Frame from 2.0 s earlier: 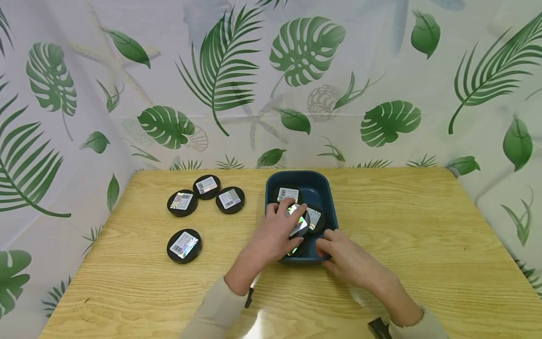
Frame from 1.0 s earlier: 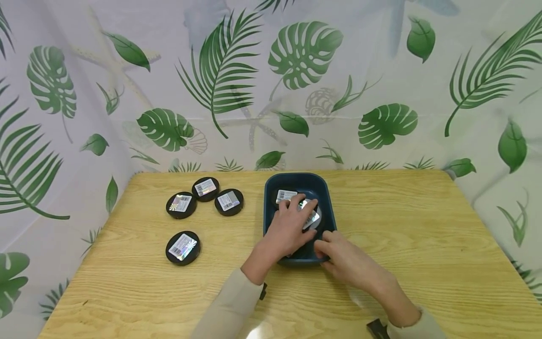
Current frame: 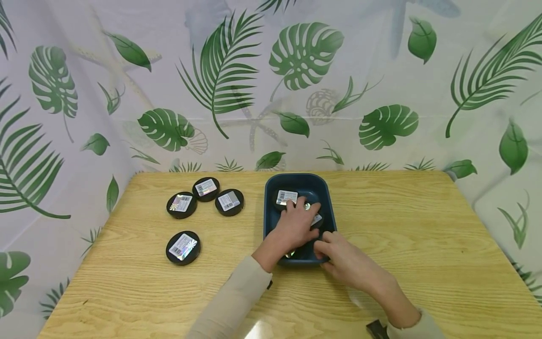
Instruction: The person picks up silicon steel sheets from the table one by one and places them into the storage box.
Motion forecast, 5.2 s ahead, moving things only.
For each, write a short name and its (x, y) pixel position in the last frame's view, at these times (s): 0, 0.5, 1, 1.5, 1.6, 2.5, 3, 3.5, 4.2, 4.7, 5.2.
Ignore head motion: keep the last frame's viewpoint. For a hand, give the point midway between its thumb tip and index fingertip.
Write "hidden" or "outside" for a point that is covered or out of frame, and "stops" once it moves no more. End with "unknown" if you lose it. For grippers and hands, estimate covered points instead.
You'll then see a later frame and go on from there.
left hand: (323, 212) (322, 214) (323, 214) (322, 212) (320, 212) (289, 204) (257, 207) (227, 227) (204, 246) (207, 237) (211, 235)

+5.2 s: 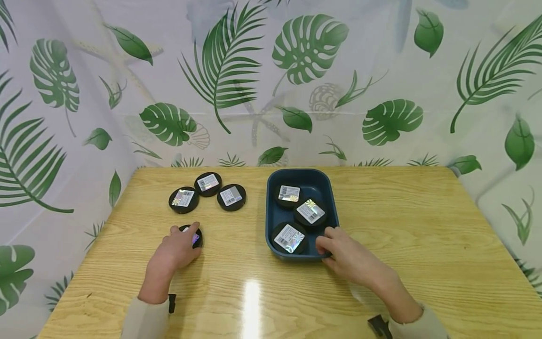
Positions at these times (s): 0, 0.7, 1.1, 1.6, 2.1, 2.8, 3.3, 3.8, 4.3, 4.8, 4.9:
black round disc with label: (186, 238) (186, 237) (189, 235) (195, 236) (205, 234) (226, 227) (237, 222) (239, 223) (242, 225) stops
left hand: (213, 231) (215, 230) (217, 230) (223, 232) (232, 231) (249, 225) (259, 220) (262, 219) (265, 224) stops

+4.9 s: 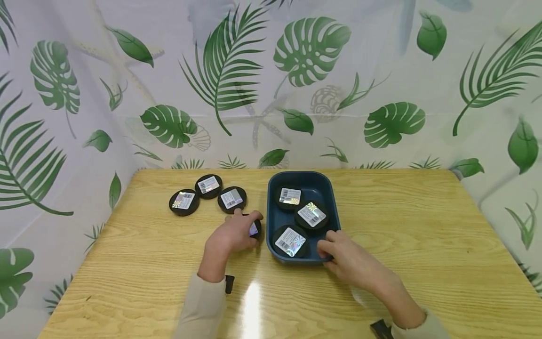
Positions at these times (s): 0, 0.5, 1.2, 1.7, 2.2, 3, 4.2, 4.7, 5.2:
black round disc with label: (246, 228) (251, 224) (253, 222) (253, 219) (254, 216) (262, 211) (273, 206) (278, 199) (284, 193)
left hand: (269, 226) (272, 219) (274, 217) (272, 213) (273, 210) (282, 206) (290, 201) (295, 196) (300, 191)

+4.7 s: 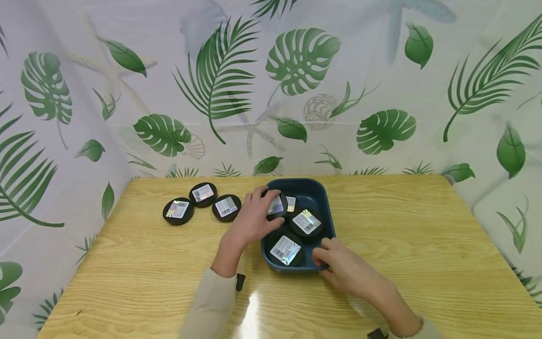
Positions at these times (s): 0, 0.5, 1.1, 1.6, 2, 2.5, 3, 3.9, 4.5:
black round disc with label: (273, 205) (278, 199) (282, 198) stops
left hand: (290, 202) (294, 197) (298, 196) (301, 199) (302, 199) (301, 199) (301, 200) (300, 201) (295, 203)

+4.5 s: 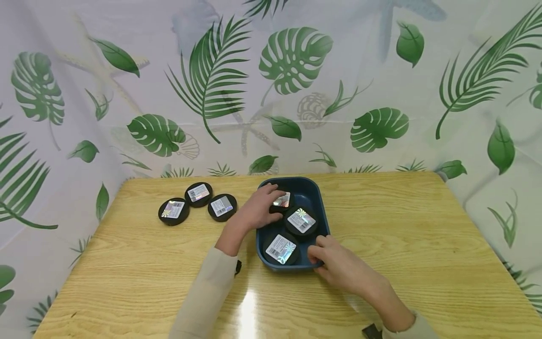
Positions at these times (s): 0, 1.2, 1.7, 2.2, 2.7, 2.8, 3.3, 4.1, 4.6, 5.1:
left hand: (290, 201) (235, 196) (219, 194) (208, 195) (212, 200) (212, 201) (208, 206) (200, 205) stops

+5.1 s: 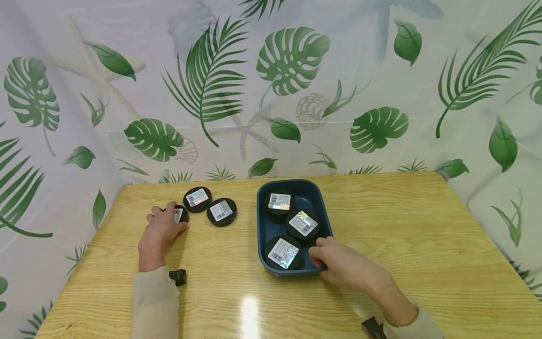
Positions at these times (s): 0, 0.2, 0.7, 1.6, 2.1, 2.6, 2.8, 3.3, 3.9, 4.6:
black round disc with label: (174, 217) (174, 218) (176, 219) (178, 221) (179, 222) (180, 224) (182, 223) (182, 222) stops

